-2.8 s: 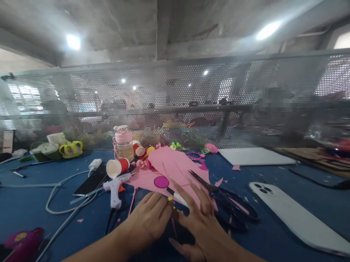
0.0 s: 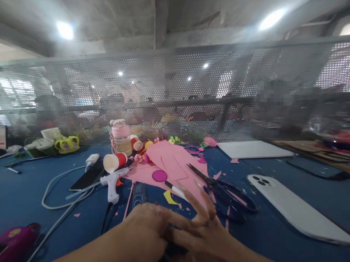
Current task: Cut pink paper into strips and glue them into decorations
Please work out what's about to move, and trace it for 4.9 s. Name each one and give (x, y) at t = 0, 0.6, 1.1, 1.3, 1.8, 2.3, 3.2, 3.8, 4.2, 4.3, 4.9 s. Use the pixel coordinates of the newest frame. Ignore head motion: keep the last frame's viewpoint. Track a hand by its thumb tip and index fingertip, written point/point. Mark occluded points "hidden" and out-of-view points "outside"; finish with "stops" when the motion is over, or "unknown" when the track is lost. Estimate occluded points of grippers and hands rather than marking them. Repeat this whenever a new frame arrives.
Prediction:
curled pink paper strip: hidden hidden (164, 193) (162, 184) (173, 191) (170, 192) (173, 189) (173, 188) (171, 194) (174, 196) (170, 200)
left hand: (157, 231)/(175, 241) (161, 215)/(162, 220) (164, 197)/(165, 186) (160, 196)/(159, 173) (179, 214)/(175, 185) (170, 191)/(170, 183) (164, 183)/(163, 177) (175, 199)/(171, 175) (178, 213)/(174, 182) (178, 215)/(175, 185) (164, 181)/(170, 187)
right hand: (172, 246)/(160, 226) (169, 228)/(162, 216) (180, 212)/(163, 196) (183, 208)/(166, 188) (185, 211)/(165, 191) (184, 213)/(164, 190) (184, 195)/(181, 192) (182, 197)/(178, 192) (184, 198)/(177, 195) (186, 198)/(179, 196) (187, 198)/(185, 196)

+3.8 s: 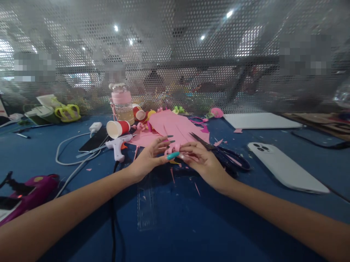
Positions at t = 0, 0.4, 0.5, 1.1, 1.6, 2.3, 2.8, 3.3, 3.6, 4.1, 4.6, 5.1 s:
curled pink paper strip: (173, 149) (170, 154) (173, 156) (169, 159) (174, 163) (176, 167) (176, 165) (178, 166) (179, 165) (179, 169) (180, 172) (183, 178)
left hand: (174, 157)/(172, 138) (176, 168)/(174, 145) (176, 170)/(174, 147) (164, 143)/(170, 149) (167, 151)/(168, 138) (161, 146)/(164, 148) (176, 171)/(173, 152) (176, 168)/(171, 148) (175, 168)/(171, 152) (177, 170)/(174, 156) (180, 174)/(180, 164) (180, 176)/(174, 155)
right hand: (181, 156)/(178, 153) (183, 157)/(176, 155) (184, 156)/(178, 156) (185, 157)/(184, 155) (187, 163)/(183, 167) (182, 173)/(178, 158) (183, 175)/(179, 160) (185, 166)/(179, 156) (185, 172)/(180, 159) (187, 171)/(183, 164) (186, 179)/(182, 169) (181, 167)/(179, 174)

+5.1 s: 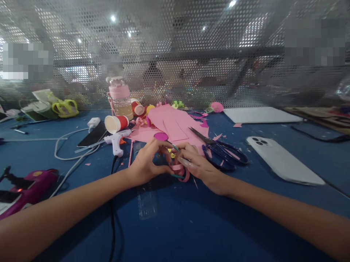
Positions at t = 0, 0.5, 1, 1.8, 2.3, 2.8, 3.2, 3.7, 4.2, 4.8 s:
curled pink paper strip: (180, 172) (177, 173) (175, 165) hidden hidden hidden (159, 149) (163, 149) stops
white hot glue gun: (116, 140) (116, 140) (116, 140) (103, 143) (99, 128) (149, 137) (213, 150) (218, 158) (215, 163) (213, 164)
left hand: (177, 170)/(172, 149) (176, 175)/(174, 151) (171, 158)/(168, 157) (169, 166)/(174, 159) (175, 177)/(174, 182) (157, 149)/(164, 152) (156, 154)/(156, 156) (162, 155)/(163, 156) stops
right hand: (178, 160)/(176, 168) (173, 163)/(180, 168) (194, 139)/(199, 136) (102, 153)/(113, 142) (97, 136)/(104, 133) unknown

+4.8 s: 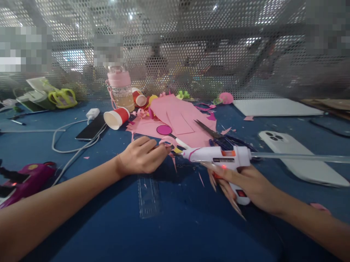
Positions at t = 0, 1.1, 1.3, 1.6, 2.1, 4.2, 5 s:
white hot glue gun: (224, 161) (224, 160) (224, 160) (223, 161) (223, 161) hidden (103, 149)
left hand: (167, 149)/(167, 150) (167, 148)/(169, 148) (166, 149)/(168, 149) (166, 148)/(168, 149) (166, 148)/(168, 148) (123, 114)/(129, 119) (80, 86)/(94, 91)
right hand: (213, 168)/(221, 188) (212, 167)/(219, 186) (211, 165)/(219, 186) (209, 168)/(225, 189) (209, 168)/(227, 192) unknown

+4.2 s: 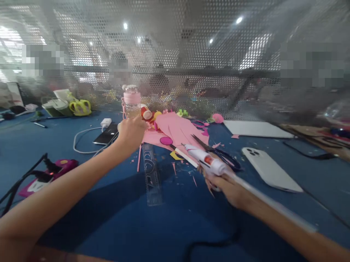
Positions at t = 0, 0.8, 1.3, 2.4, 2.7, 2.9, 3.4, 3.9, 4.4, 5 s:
curled pink paper strip: hidden hidden hidden (179, 162) (180, 167) (178, 164) (176, 170) (176, 169) stops
left hand: (140, 126)/(143, 130) (118, 106)/(124, 109) (131, 112)/(135, 115) (182, 150)/(173, 157) (182, 156)/(174, 160) (181, 155)/(175, 159) (181, 157)/(177, 161) (182, 156)/(175, 162) stops

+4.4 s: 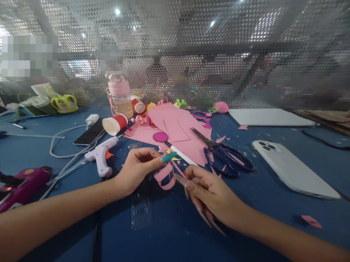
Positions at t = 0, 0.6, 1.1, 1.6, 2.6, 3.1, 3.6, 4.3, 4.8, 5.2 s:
curled pink paper strip: (165, 175) (165, 176) (166, 176) (167, 168) (167, 173) (170, 167) (168, 175) (167, 173) (167, 156) (165, 169)
left hand: (170, 160)/(163, 166) (170, 160)/(163, 165) (171, 161)/(164, 164) (169, 158)/(163, 157) (171, 159)/(164, 168) (170, 156)/(169, 161) (168, 158)/(159, 164) (170, 160)/(162, 164) (169, 164)/(158, 143) (171, 166)/(164, 141)

